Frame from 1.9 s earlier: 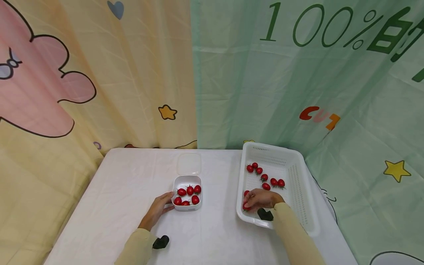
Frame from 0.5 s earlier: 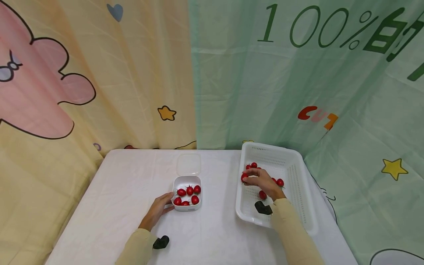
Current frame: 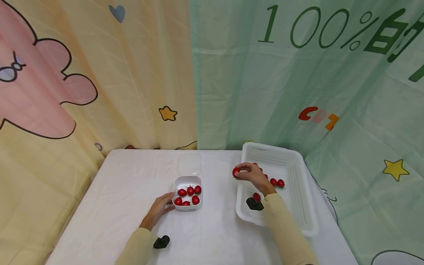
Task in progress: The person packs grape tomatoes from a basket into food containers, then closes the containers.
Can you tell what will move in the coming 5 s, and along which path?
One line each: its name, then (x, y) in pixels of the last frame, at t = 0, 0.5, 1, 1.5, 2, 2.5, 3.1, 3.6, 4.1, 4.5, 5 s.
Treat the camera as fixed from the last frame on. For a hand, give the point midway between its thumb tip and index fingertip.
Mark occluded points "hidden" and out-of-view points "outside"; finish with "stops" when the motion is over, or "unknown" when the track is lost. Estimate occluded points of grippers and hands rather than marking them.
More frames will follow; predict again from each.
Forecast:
red grape tomato: (236, 172) (220, 171) (206, 175) (196, 183) (192, 185) stops
right hand: (234, 172) (218, 171) (203, 175) (193, 184) (189, 186) (192, 182) (204, 175) (218, 169) (233, 168) (243, 169) (252, 175)

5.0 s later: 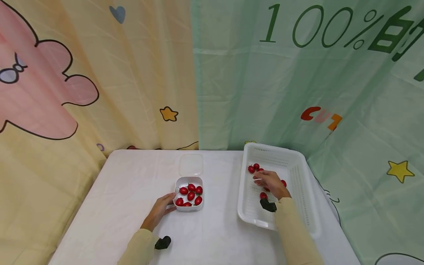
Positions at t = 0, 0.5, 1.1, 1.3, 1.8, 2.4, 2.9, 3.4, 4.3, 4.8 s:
red grape tomato: (264, 196) (264, 196) (261, 197) (259, 197) (252, 194) (249, 190) (249, 186) (249, 181) (244, 172) (229, 170)
right hand: (254, 176) (261, 183) (259, 189) (256, 190) (251, 191) (247, 191) (247, 185) (247, 181) (242, 171) (226, 169)

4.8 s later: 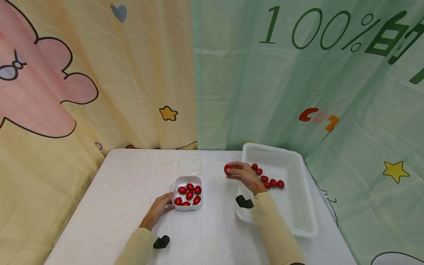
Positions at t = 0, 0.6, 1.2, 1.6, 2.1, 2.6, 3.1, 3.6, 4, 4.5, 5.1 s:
red grape tomato: (228, 169) (206, 177) (196, 185) (193, 195) stops
right hand: (225, 169) (204, 177) (194, 185) (194, 187) (204, 181) (216, 172) (230, 166) (243, 162) (248, 161) (250, 165) (248, 169)

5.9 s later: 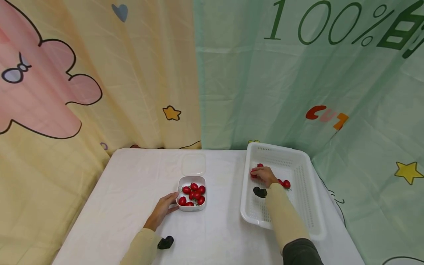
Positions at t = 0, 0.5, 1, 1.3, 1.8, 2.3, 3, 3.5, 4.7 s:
red grape tomato: (254, 174) (254, 174) (253, 173) (253, 172) (251, 171) (247, 170) (230, 168) (216, 174) (192, 186)
right hand: (251, 172) (251, 172) (250, 171) (251, 170) (249, 170) (245, 168) (228, 167) (212, 173) (188, 187)

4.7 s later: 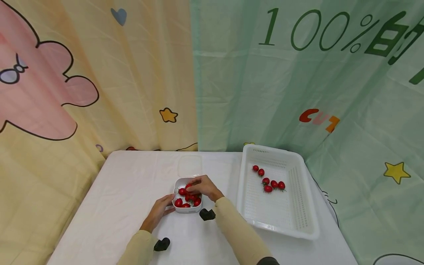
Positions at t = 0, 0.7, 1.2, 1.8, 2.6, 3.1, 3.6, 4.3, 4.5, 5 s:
red grape tomato: (189, 188) (183, 195) stops
red grape tomato: (268, 188) (268, 188) (268, 188) (268, 188) (268, 188) (268, 188) (268, 188) (265, 189) (263, 189) (258, 186)
right hand: (184, 188) (184, 190) (196, 180) (213, 171) (236, 166) (255, 170) (265, 175) (265, 184) (263, 185) (256, 185)

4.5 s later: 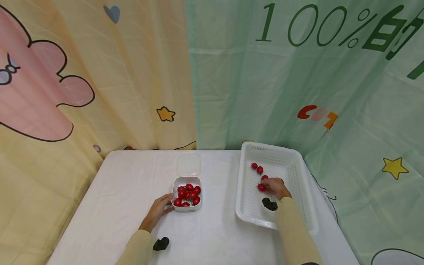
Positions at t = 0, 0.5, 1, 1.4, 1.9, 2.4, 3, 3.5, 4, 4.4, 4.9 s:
red grape tomato: (262, 187) (257, 184) (249, 184) (247, 184) (247, 180) (246, 176) (245, 172) (237, 168) (225, 167) (216, 170) (204, 175)
right hand: (262, 183) (255, 183) (247, 183) (245, 182) (245, 178) (244, 175) (244, 171) (236, 167) (223, 167) (213, 169) (202, 175)

